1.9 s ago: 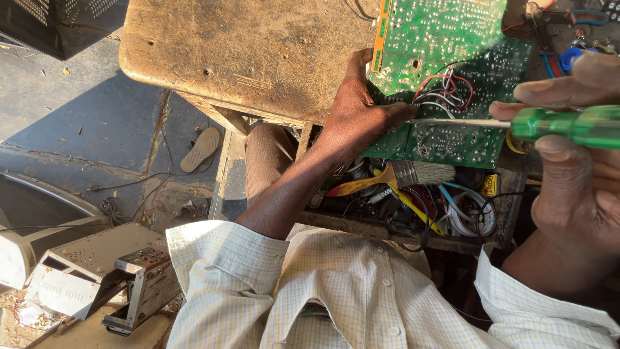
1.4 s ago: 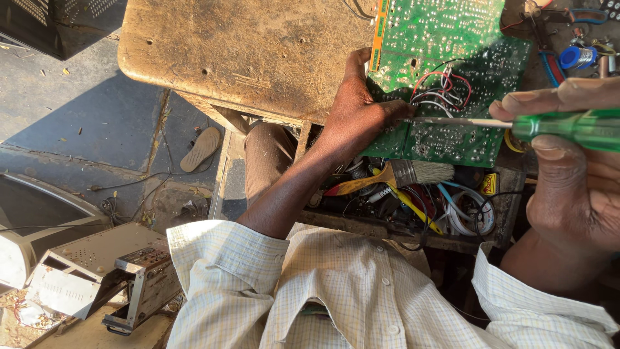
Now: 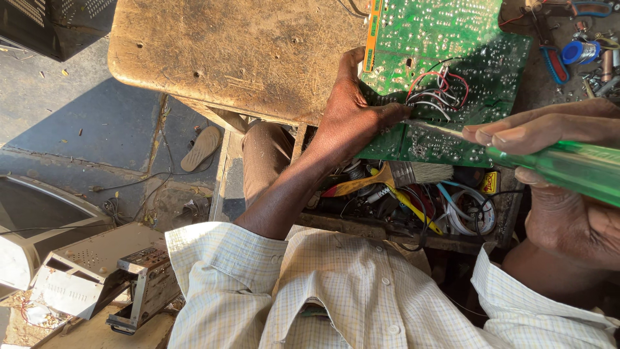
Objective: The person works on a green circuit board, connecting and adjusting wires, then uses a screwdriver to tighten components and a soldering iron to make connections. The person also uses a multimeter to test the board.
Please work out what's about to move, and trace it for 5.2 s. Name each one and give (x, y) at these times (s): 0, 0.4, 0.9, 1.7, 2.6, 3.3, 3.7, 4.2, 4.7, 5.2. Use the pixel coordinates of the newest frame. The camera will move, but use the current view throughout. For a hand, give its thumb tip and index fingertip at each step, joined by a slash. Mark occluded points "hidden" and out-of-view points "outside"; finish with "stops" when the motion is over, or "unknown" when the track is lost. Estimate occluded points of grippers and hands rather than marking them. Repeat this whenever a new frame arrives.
green circuit board: (441, 76) (436, 72) (438, 62) (434, 61) (439, 68) (438, 63) (450, 47) (478, 39) (466, 24) (460, 32)
green-handled screwdriver: (538, 160) (536, 148) (535, 272) (386, 193) stops
left hand: (405, 109)/(377, 51) (403, 108)/(377, 51) (403, 104)/(379, 47) (394, 106)/(382, 45) (388, 77)/(412, 8) (368, 63)/(370, 52) (388, 7)/outside outside (415, 68)/outside (400, 45)/outside
right hand: (535, 184)/(504, 165) (510, 141)/(516, 134) (496, 246)/(501, 237) (452, 167)/(478, 148) (402, 179)/(415, 162) (385, 177)/(404, 158) (412, 162)/(468, 130) (513, 70)/(588, 36) (511, 68)/(562, 39) (505, 75)/(557, 50)

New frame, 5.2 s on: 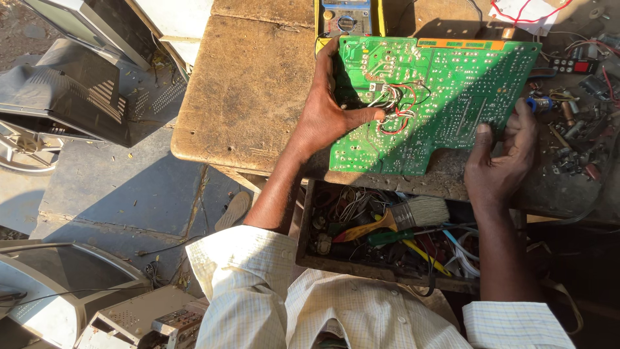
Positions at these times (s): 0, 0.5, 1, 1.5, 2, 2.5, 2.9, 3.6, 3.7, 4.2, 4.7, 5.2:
left hand: (383, 115)/(340, 34) (383, 61)/(375, 45) (382, 54)/(372, 42) (385, 57)/(378, 44) (386, 56)/(375, 40) (388, 59)/(376, 42) (386, 58)/(374, 43) (386, 60)/(377, 41) (386, 61)/(377, 40) (385, 62)/(375, 38) (388, 62)/(375, 48) (387, 62)/(373, 46)
right hand: (483, 128)/(518, 106) (496, 130)/(520, 106) (422, 130)/(430, 106) (430, 116)/(441, 102) (416, 119)/(420, 119) (429, 112)/(457, 103) (391, 138)/(402, 135) (449, 114)/(453, 120) (447, 116)/(451, 120) (418, 132)/(424, 124) (434, 128)/(427, 114) (432, 136)/(425, 116)

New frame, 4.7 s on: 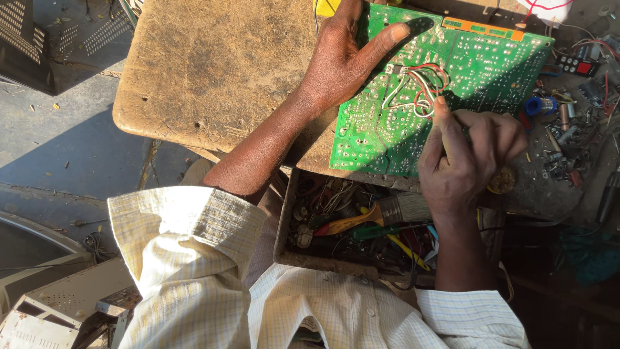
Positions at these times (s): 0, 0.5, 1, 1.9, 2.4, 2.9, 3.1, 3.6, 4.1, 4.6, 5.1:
left hand: (401, 35)/(385, 14) (400, 34)/(383, 11) (393, 23)/(382, 5) (398, 36)/(380, 12) (398, 39)/(379, 10) (393, 33)/(380, 9) (391, 31)/(378, 8) (392, 32)/(378, 8) (388, 29)/(375, 11) (387, 26)/(374, 7) (394, 60)/(371, 11)
right hand: (438, 120)/(434, 104) (433, 128)/(431, 106) (381, 122)/(385, 100) (399, 135)/(409, 121) (417, 119)/(423, 108) (427, 118)/(425, 103) (427, 118)/(425, 104) (405, 124)/(408, 107) (395, 128)/(406, 110) (446, 148)/(460, 129) (478, 131)/(514, 116)

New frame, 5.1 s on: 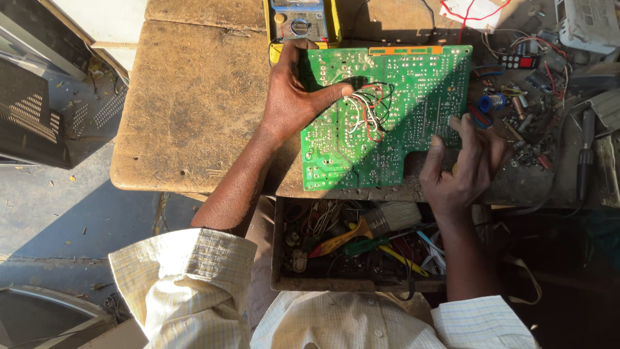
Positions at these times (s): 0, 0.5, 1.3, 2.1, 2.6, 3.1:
right hand: (439, 135)/(466, 117) (433, 128)/(461, 110) (434, 122)/(462, 103) (458, 119)/(486, 102) (468, 126)/(497, 112) (463, 130)/(490, 116)

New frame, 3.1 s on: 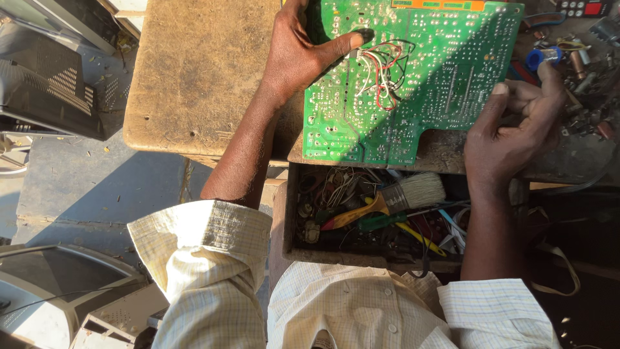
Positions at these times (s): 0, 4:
paintbrush with yellow handle: (382, 203) (368, 205)
right hand: (504, 92)/(539, 73) (424, 195)/(415, 189)

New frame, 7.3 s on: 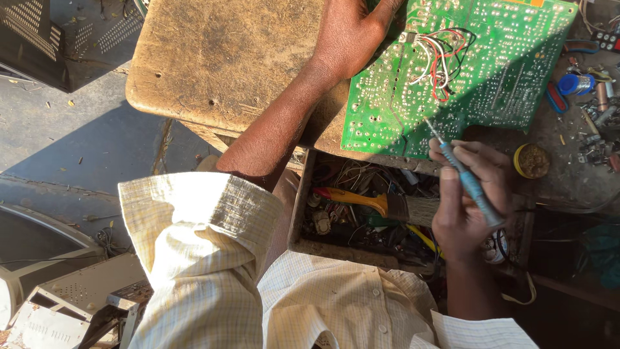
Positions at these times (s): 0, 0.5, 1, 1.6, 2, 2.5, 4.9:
green circuit board: (453, 70) (454, 71) (455, 71) (455, 70) (455, 70) (455, 69) (413, 90)
small blue-handled screwdriver: (465, 176) (427, 178) (412, 179) (420, 173) (427, 174) (418, 173) (402, 192)
left hand: outside outside/(390, 0) outside/(391, 7) outside/(390, 4) outside/(390, 4) outside/(390, 6) (352, 1)/(342, 23)
right hand: (449, 166)/(459, 155) (416, 165)/(417, 160) (413, 171)/(399, 169) (411, 166)/(410, 163) (410, 165)/(422, 159) (410, 166)/(407, 163) outside

